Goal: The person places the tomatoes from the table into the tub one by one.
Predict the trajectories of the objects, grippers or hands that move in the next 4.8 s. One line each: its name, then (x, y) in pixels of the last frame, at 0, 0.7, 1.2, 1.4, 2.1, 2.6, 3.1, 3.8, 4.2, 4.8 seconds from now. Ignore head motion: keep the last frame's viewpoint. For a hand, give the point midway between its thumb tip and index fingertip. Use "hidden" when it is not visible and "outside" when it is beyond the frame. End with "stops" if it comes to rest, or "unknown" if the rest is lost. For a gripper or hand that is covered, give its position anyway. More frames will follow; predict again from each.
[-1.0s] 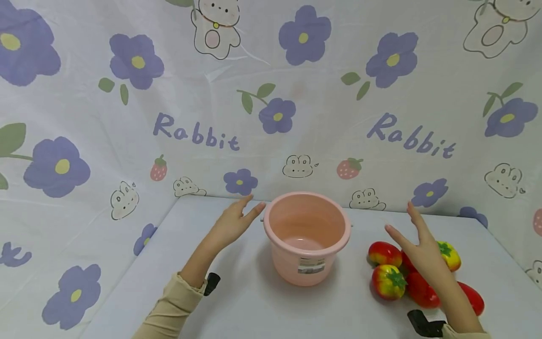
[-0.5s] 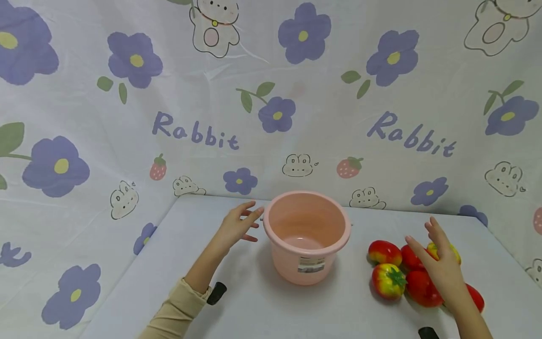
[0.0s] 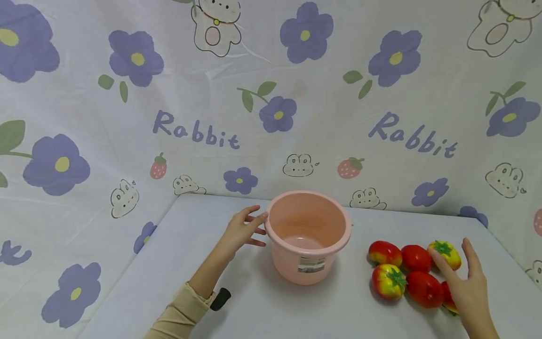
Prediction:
red and yellow tomato: (457, 299) (457, 299) (464, 311) (464, 311) (460, 289) (440, 259) (410, 230) (368, 205) (344, 198) (320, 195)
right hand: (441, 238) (473, 264) (468, 274) (468, 275) (468, 252) (447, 223) (415, 197) (371, 171) (346, 166) (318, 162)

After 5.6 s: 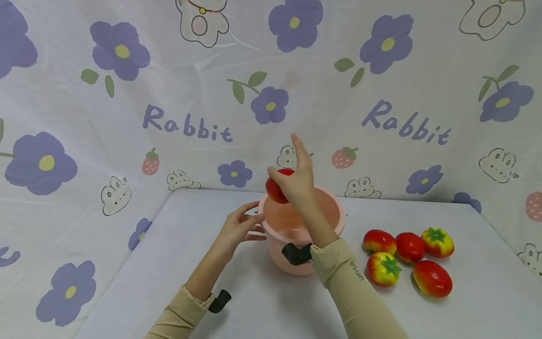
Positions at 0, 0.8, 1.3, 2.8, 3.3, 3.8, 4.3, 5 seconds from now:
red and yellow tomato: (281, 186) (314, 234) stops
right hand: (284, 152) (295, 154) (321, 162) (393, 201) (413, 219) (433, 232) (432, 241) (435, 236)

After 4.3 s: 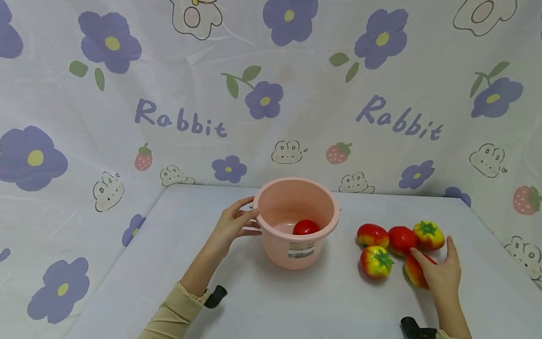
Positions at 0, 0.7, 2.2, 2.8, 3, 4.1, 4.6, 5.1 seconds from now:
red and yellow tomato: (422, 271) (424, 265) (381, 204) (352, 190) (342, 187) (299, 188) (285, 203) (282, 229)
right hand: (424, 235) (426, 231) (383, 173) (353, 160) (344, 158) (299, 157) (287, 159) (290, 161)

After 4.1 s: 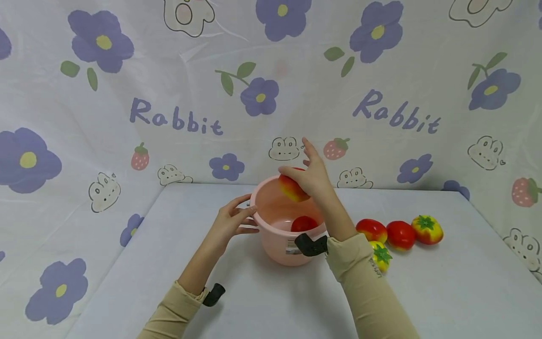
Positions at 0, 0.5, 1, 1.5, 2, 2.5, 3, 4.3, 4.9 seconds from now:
red and yellow tomato: (296, 185) (282, 200) (279, 226) stops
right hand: (295, 154) (283, 156) (286, 158) (309, 165) (334, 170) (367, 179) (397, 190) (424, 212) (426, 217)

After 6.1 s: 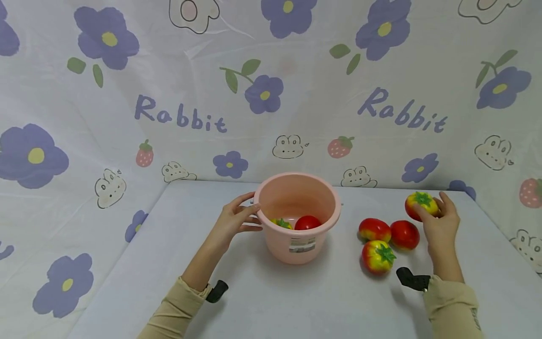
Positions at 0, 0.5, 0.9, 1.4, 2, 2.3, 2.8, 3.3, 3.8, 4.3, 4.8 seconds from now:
red and yellow tomato: (422, 207) (403, 189) (388, 178) (368, 165) (337, 156) (318, 154) (294, 151) (280, 152) (306, 220) hidden hidden
right hand: (420, 194) (403, 178) (390, 168) (372, 155) (341, 147) (323, 144) (302, 142) (288, 144) (284, 147) (300, 153) (323, 159)

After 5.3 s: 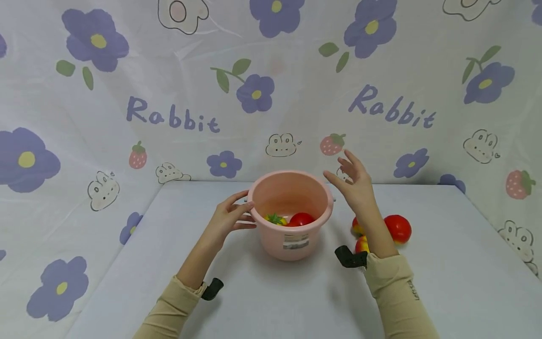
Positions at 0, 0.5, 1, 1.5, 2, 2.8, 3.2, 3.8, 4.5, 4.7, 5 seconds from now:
red and yellow tomato: (397, 230) (397, 230) (397, 230) (397, 230) (395, 230) (396, 216) (388, 199) (368, 174) (333, 156) (322, 154) (304, 155)
right hand: (335, 162) (362, 168) (387, 185) (401, 200) (393, 210) (394, 196) (387, 181) (368, 157) (335, 141) (324, 140) (305, 140)

